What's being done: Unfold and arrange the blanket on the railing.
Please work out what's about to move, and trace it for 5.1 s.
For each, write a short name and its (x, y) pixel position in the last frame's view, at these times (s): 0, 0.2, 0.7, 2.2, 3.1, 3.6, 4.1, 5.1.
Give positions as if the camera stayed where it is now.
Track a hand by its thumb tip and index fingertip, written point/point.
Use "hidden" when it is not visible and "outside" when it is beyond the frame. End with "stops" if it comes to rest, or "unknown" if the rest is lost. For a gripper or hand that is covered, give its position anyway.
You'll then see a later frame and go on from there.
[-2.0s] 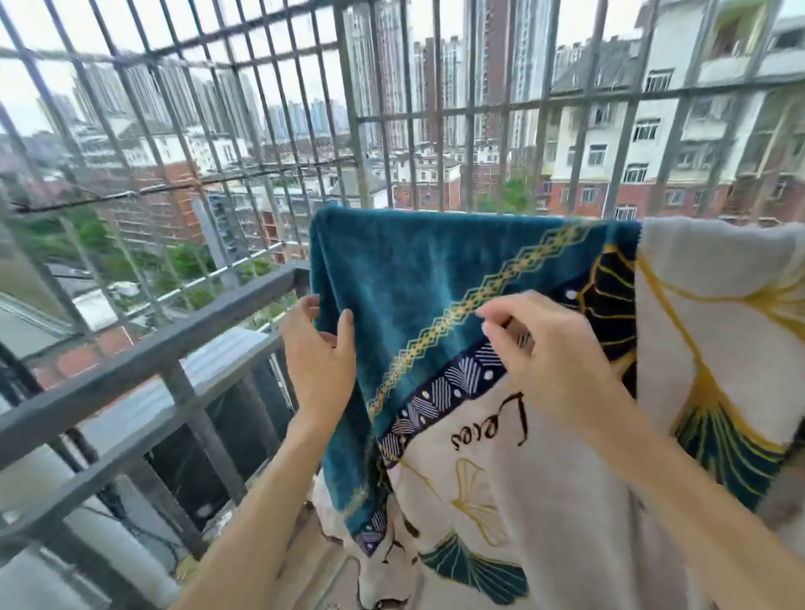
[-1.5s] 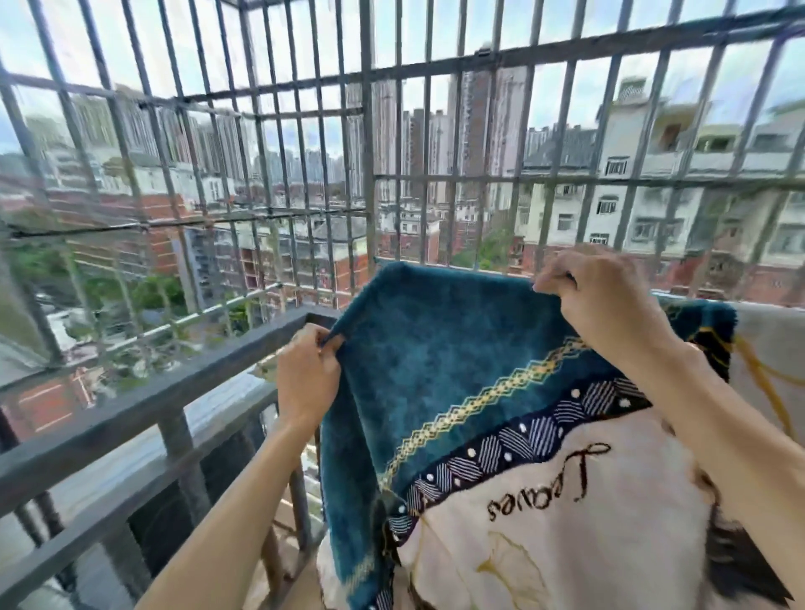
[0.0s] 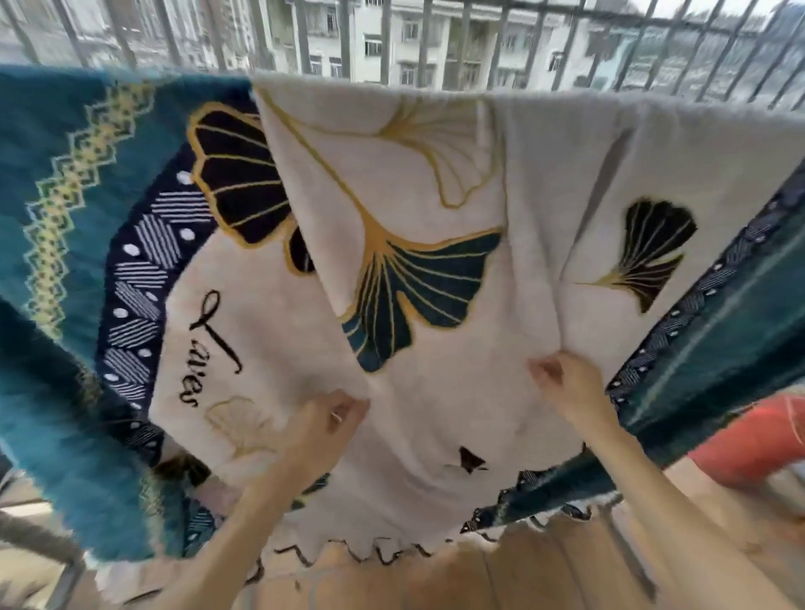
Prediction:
teal and cream blanket with ginkgo leaf pattern: (421, 308) (421, 308) (551, 281) outside outside hidden hidden (765, 295)
left hand: (364, 399)/(360, 421) (459, 375)/(450, 396) (519, 352)/(503, 382) outside outside unknown
right hand: (529, 365)/(533, 377) (601, 352)/(608, 363) (583, 351)/(585, 362) outside outside unknown

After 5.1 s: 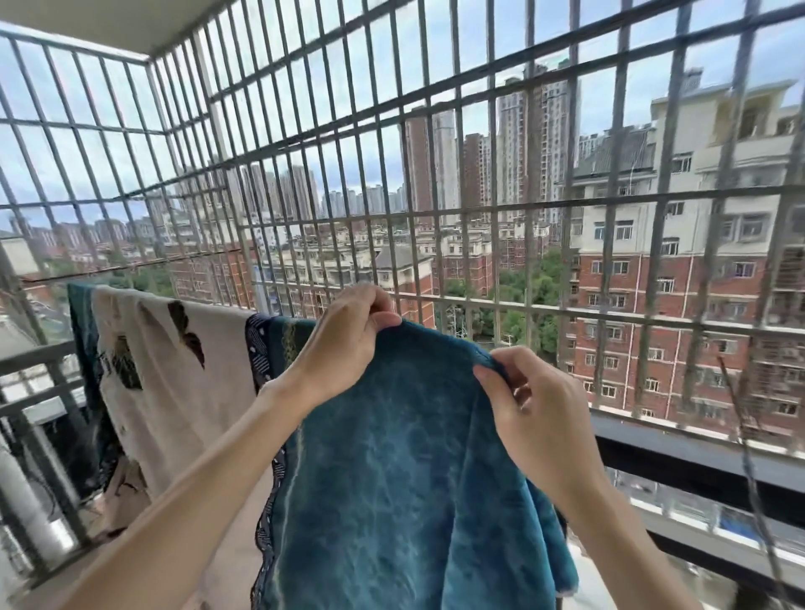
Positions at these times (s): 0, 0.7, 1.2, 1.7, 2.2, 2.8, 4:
teal and cream blanket with ginkgo leaf pattern: (302, 453) (301, 483) (275, 453) (275, 453) (275, 453) (275, 453) (155, 353)
left hand: (385, 315)/(390, 318) (409, 341)/(414, 325) (315, 361)/(315, 341) (69, 476)/(82, 462) outside outside (53, 282)/(58, 283)
right hand: (480, 370)/(481, 373) (500, 505)/(510, 462) (416, 410)/(418, 394) (147, 486)/(136, 470) (11, 473)/(5, 461) (20, 384)/(22, 376) (79, 283)/(81, 282)

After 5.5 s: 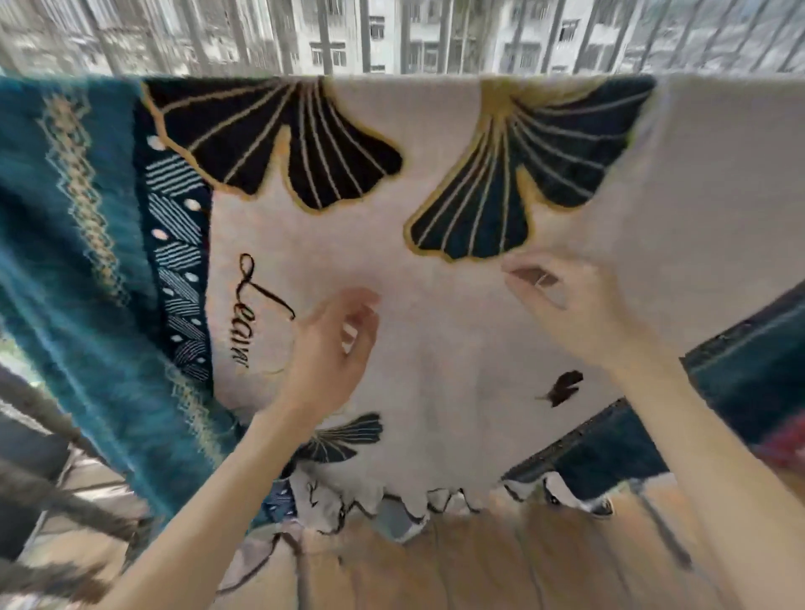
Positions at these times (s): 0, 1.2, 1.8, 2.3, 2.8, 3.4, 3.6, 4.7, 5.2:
teal and cream blanket with ginkgo leaf pattern: (428, 289) (553, 254) (560, 262) (560, 266) (544, 271) (522, 295) (542, 309) (545, 298) (491, 307)
left hand: (369, 318)/(378, 298) (583, 316)/(523, 271) (541, 275)/(460, 256) (582, 254)/(522, 224) (545, 366)/(554, 368) (525, 432)/(517, 440) (509, 390)/(482, 394) (543, 358)/(542, 389) (484, 499)/(470, 526)
right hand: (513, 282)/(504, 266) (550, 253)/(572, 286) (591, 232)/(615, 213) (595, 218)/(606, 239) (572, 338)/(577, 354) (576, 394)/(598, 417) (611, 390)/(628, 420) (595, 398)/(624, 422) (531, 498)/(557, 511)

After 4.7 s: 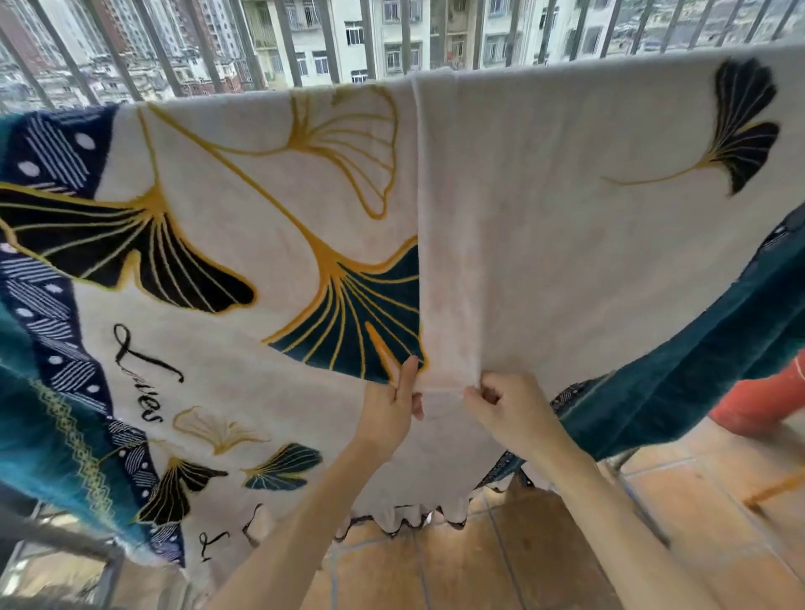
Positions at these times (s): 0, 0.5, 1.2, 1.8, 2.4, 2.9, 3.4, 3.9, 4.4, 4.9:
teal and cream blanket with ginkgo leaf pattern: (421, 296) (394, 307) (363, 299) (314, 304) (257, 334) (420, 281) (420, 281) (420, 281) (420, 281) (515, 249)
left hand: (411, 356)/(417, 386) (394, 498)/(387, 526) (210, 433)/(199, 444) (161, 442)/(157, 459) (139, 508)/(139, 530) (261, 487)/(264, 502) (429, 462)/(425, 472) (535, 412)/(530, 429) (586, 342)/(579, 373) (561, 370)/(567, 370)
right hand: (465, 391)/(492, 414) (436, 494)/(456, 505) (381, 427)/(382, 415) (129, 421)/(180, 413) (127, 466)/(151, 469) (323, 452)/(326, 452) (545, 474)/(541, 462) (662, 462)/(655, 456) (688, 356)/(699, 364) (698, 314)/(704, 320)

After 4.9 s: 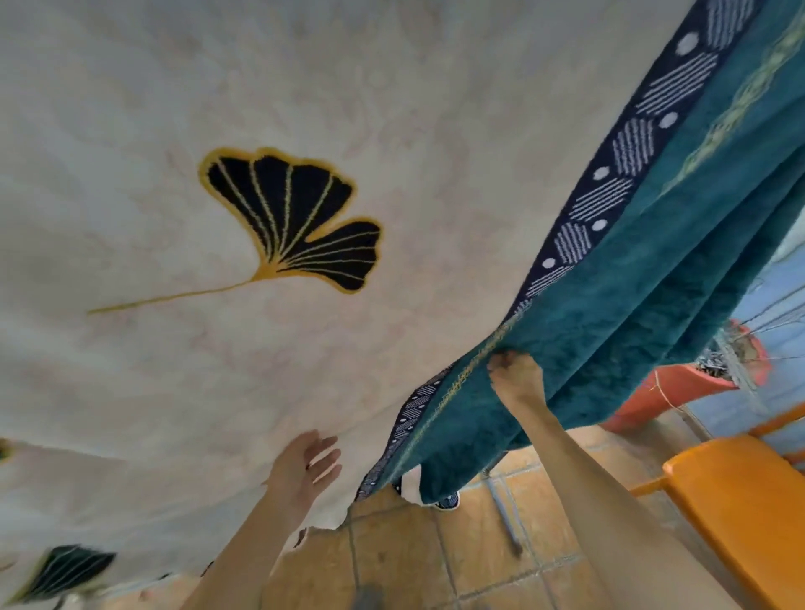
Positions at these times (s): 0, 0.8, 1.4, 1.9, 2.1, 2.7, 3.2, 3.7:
teal and cream blanket with ginkgo leaf pattern: (314, 258) (283, 279) (256, 338) (331, 295) (331, 295) (403, 312) (448, 253) (440, 331)
left hand: (318, 437)/(322, 438) (331, 565)/(348, 573) outside (444, 495)/(451, 509) (522, 403)/(532, 412) outside outside outside
right hand: (501, 361)/(498, 375) (387, 422)/(381, 428) (417, 524)/(425, 529) (535, 448)/(536, 448) (659, 364)/(655, 360) (782, 160)/(765, 162) outside (776, 202)/(773, 203)

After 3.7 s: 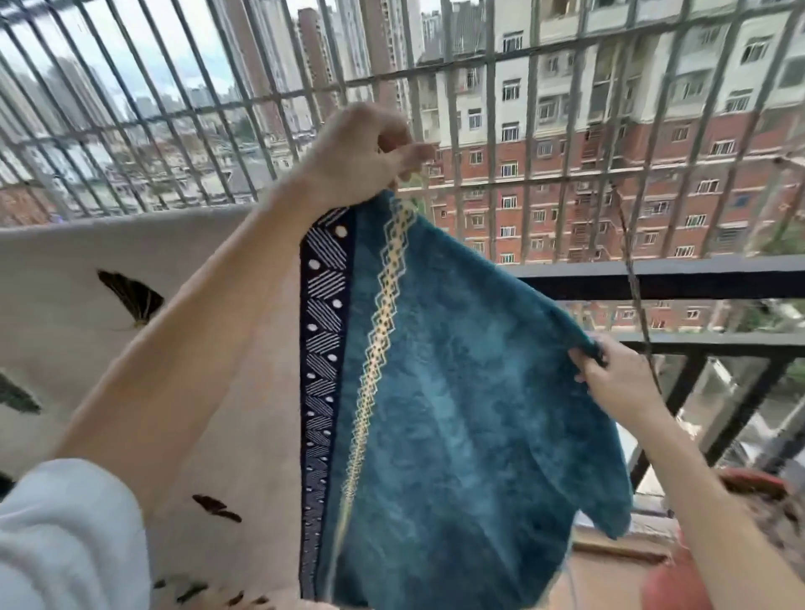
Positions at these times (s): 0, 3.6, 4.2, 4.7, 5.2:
teal and cream blanket with ginkgo leaf pattern: (270, 409) (301, 332) (252, 371) hidden hidden
left hand: (434, 149)/(412, 160) (223, 42)/(219, 52) (252, 202)/(240, 192) unknown
right hand: (575, 350)/(568, 351) (529, 32)/(553, 31) (396, 221)/(427, 251) unknown

